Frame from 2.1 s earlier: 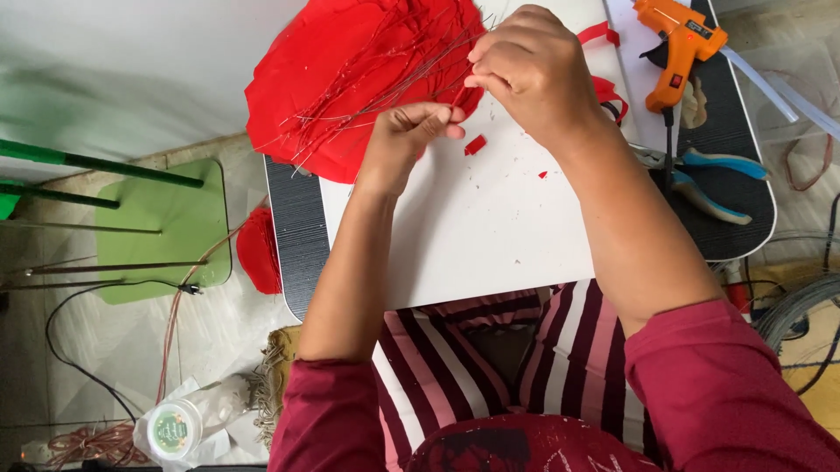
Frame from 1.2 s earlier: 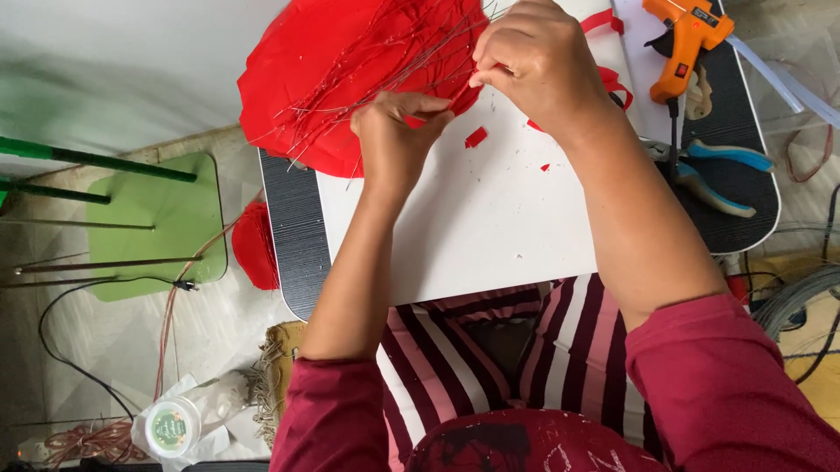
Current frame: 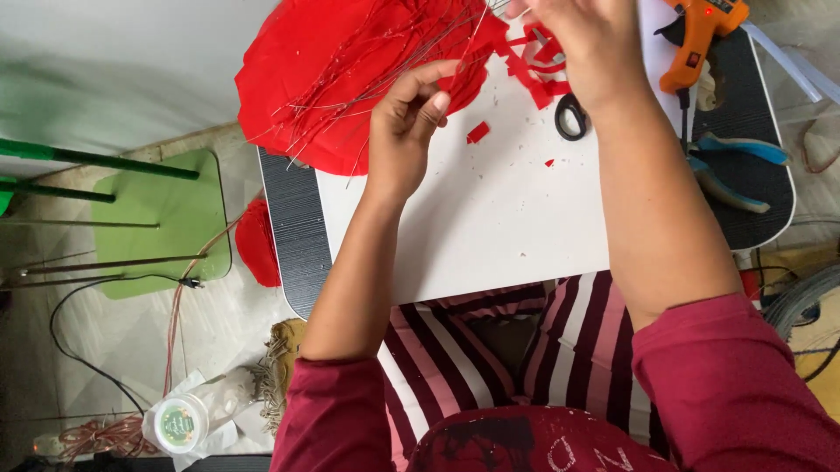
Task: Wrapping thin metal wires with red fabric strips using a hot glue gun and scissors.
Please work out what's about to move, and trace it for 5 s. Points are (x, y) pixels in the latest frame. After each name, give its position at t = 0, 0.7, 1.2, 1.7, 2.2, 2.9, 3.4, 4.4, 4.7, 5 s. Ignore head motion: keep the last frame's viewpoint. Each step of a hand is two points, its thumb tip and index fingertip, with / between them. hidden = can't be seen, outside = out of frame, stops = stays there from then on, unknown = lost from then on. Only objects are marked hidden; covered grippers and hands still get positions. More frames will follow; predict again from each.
orange hot glue gun: (702, 18) (702, 18) (701, 6) outside (536, 27) (522, 39) (528, 33) (534, 39) (542, 36) (552, 28)
thin metal wire partly wrapped in red: (463, 59) (473, 65) (437, 35) (405, 28) (405, 28) (412, 46) (417, 49) (421, 53) stops
long red fabric strip: (528, 68) (524, 52) (552, 57) (545, 44) (465, 59) (472, 83) (475, 85) stops
left hand: (444, 94)/(454, 69) (465, 108)/(461, 76) (440, 91)/(433, 59) (411, 84)/(402, 49) (407, 79)/(402, 55) (410, 82)/(403, 58) (413, 82)/(409, 60) (417, 86)/(420, 63) stops
right hand: outside (467, 53)/(477, 63) (681, 18)/(731, 7) outside (545, 79)/(535, 48) (510, 83)/(517, 66) (512, 80)/(513, 53) (519, 87)/(532, 52) (527, 84)/(551, 58) (533, 79)/(573, 81)

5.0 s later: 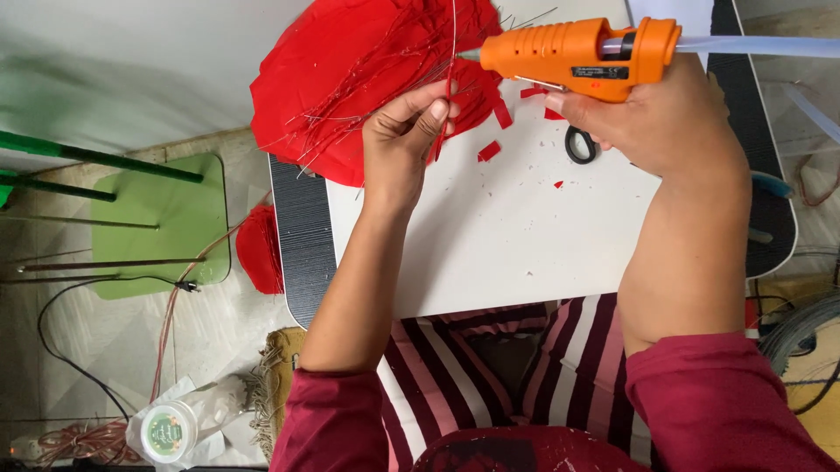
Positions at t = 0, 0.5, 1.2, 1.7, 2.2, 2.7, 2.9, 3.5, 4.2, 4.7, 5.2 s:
orange hot glue gun: (581, 56) (585, 54) (597, 43) (585, 57) (580, 68) (585, 67) (608, 44) (736, 39) (712, 54) (737, 55) (737, 55)
thin metal wire partly wrapped in red: (450, 72) (453, 71) (460, 72) (456, 72) (455, 72) (452, 73) (452, 72) (467, 60) (483, 72) (486, 73) (468, 83)
long red fabric strip: (500, 110) (500, 110) (502, 108) (501, 108) (502, 113) (501, 113) (504, 111) (586, 87) (582, 91) (504, 114) (528, 66)
left hand: (444, 106)/(447, 86) (445, 109)/(450, 87) (449, 111)/(455, 92) (447, 111)/(454, 90) (446, 111)/(451, 89) (444, 109)/(450, 89) (444, 108)/(448, 88) (456, 109)/(454, 88) (472, 123)/(473, 101) (472, 130)/(479, 110) (465, 122)/(470, 110)
right hand: (554, 102)/(593, 107) (557, 100)/(591, 111) (558, 90)/(592, 97) (560, 101)/(582, 98) (552, 111)/(590, 109) (554, 112)/(594, 112) (584, 91)/(605, 81) outside/(719, 18) (744, 21)/(750, 62) (516, 95)/(477, 63) (545, 68)/(514, 32)

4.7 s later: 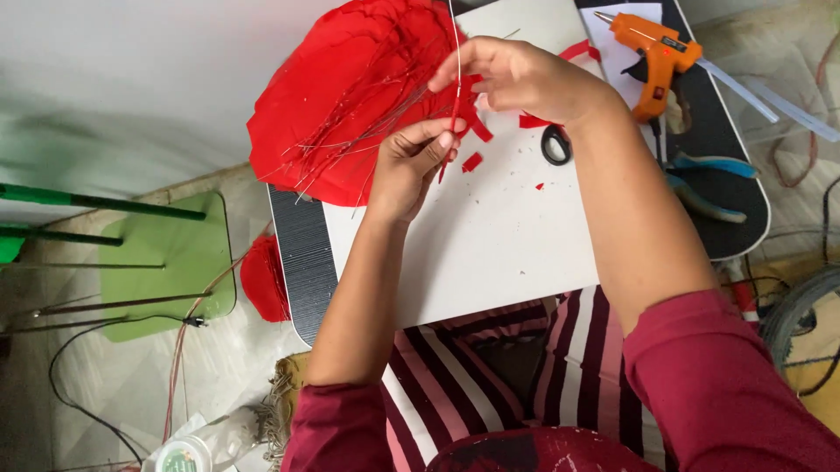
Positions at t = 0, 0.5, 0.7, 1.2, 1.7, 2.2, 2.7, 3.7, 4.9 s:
thin metal wire partly wrapped in red: (458, 89) (442, 99) (446, 100) (470, 114) (469, 121) (473, 120) (457, 113) (472, 123) (463, 121)
long red fabric strip: (478, 123) (492, 79) (491, 90) (505, 104) (515, 76) (514, 66) (513, 75) (503, 65) (499, 71)
left hand: (451, 140)/(456, 122) (444, 134)/(447, 123) (445, 135)/(450, 124) (460, 149)/(465, 143) (466, 156)/(466, 151) (471, 157)/(461, 151) (452, 142)/(462, 145) (463, 142)/(477, 143) (450, 135)/(447, 128)
right hand: (484, 105)/(446, 80) (508, 79)/(476, 51) (500, 85)/(480, 72) (538, 87)/(507, 90) (503, 79)/(496, 85) (488, 63)/(488, 65) (494, 76)/(491, 81) (494, 61)/(497, 67) (484, 70)/(489, 76)

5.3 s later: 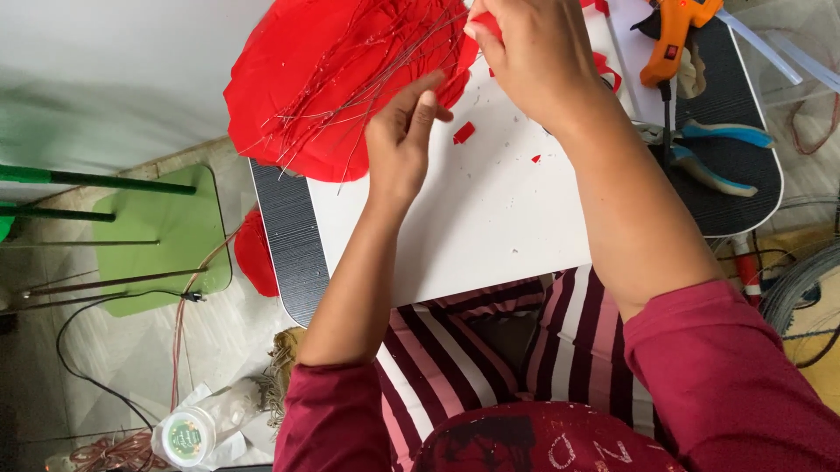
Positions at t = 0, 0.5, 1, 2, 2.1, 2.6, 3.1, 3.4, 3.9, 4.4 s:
thin metal wire partly wrapped in red: (453, 75) (443, 84) (452, 85) (453, 95) (451, 96) (446, 89) (435, 100) (445, 99) (427, 84) (443, 85)
long red fabric strip: (483, 26) (475, 32) (469, 42) (468, 49) (466, 49) (462, 51) (444, 81) (461, 60) (451, 50) (452, 90)
left hand: (431, 97)/(445, 85) (425, 105)/(426, 96) (442, 109)/(459, 95) (449, 121)/(462, 97) (451, 119)/(457, 100) (444, 112)/(451, 86) (444, 107)/(444, 103) (432, 120)/(459, 97) (436, 113)/(426, 71) (446, 115)/(439, 76)
right hand: (471, 20)/(483, 24) (461, 27)/(476, 31) (447, 28)/(468, 37) (448, 42)/(463, 47) (447, 46)/(462, 48) (461, 38)/(459, 46) (439, 74)/(446, 82) (454, 48)/(455, 58) (454, 45)/(449, 44) (441, 70)/(435, 58)

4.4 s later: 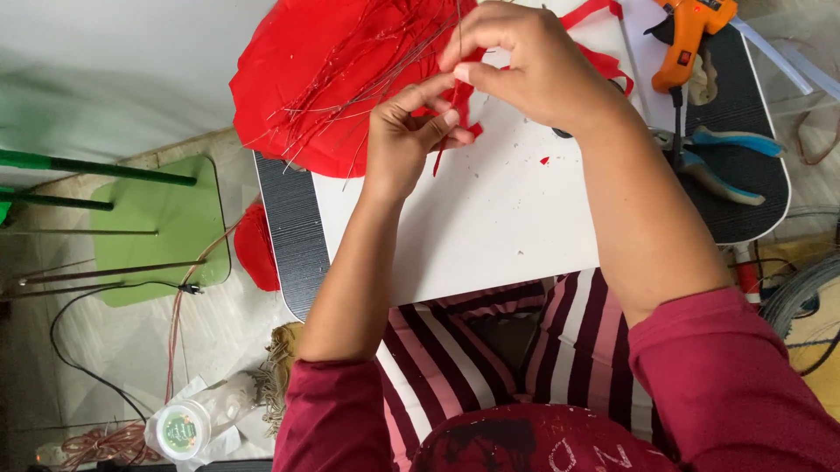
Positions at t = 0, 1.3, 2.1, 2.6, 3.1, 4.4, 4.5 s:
orange hot glue gun: (693, 20) (693, 20) (693, 20) (723, 5) outside (527, 11) (529, 10)
thin metal wire partly wrapped in red: (457, 84) (463, 83) (462, 52) (417, 34) (403, 38) (416, 53) (417, 53)
long red fabric strip: (467, 89) (478, 66) (567, 52) (559, 55) (502, 55) (521, 72) (522, 72)
left hand: (458, 114)/(453, 75) (461, 120)/(458, 79) (452, 111)/(454, 70) (420, 93)/(416, 53) (407, 87)/(398, 41) (413, 88)/(414, 51) (412, 88)/(415, 52)
right hand: (456, 69)/(452, 56) (468, 59)/(484, 70) outside/(758, 18) (697, 5)/(717, 17) (521, 48)/(523, 28) (517, 60)/(531, 27) (519, 57)/(538, 25)

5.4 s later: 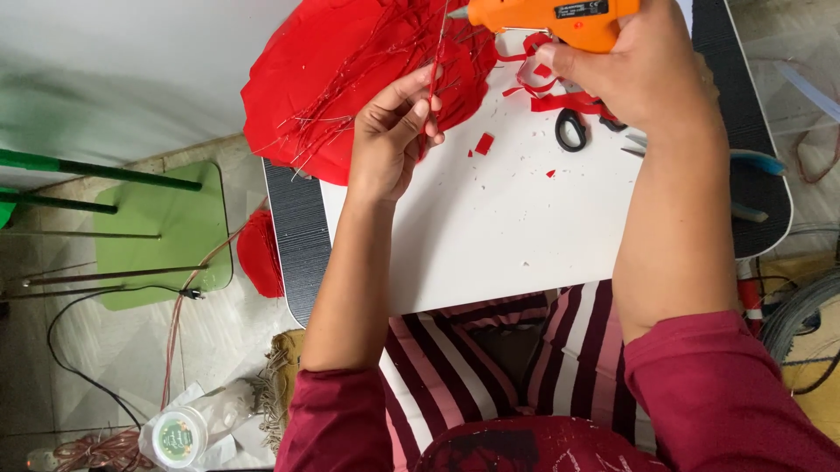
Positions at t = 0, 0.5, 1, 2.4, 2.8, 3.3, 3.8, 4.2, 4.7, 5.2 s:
orange hot glue gun: (562, 12) (630, 17) (690, 10) (702, 41) stops
thin metal wire partly wrapped in red: (436, 66) (439, 59) (454, 66) (457, 92) (460, 89) (476, 91) (477, 103) stops
long red fabric strip: (538, 79) (559, 74) (573, 74) (480, 78) (486, 66) (504, 66) (516, 71) (508, 77) (515, 80) (518, 77)
left hand: (427, 104)/(431, 71) (431, 106)/(435, 72) (436, 104)/(448, 78) (452, 108)/(467, 105) (447, 106)/(467, 102) (451, 114)/(460, 99) (457, 120)/(462, 115) (461, 128)/(454, 105) (432, 104)/(453, 103) (462, 119)/(467, 108)
right hand: (544, 55)/outside (598, 7)/(603, 1) (685, 21)/(672, 71) (488, 43)/(499, 69) (507, 37)/(518, 61) (491, 51)/(518, 59) (494, 66)/(515, 74) (484, 72)/(511, 79) (486, 86)/(507, 85) (495, 79)/(513, 79)

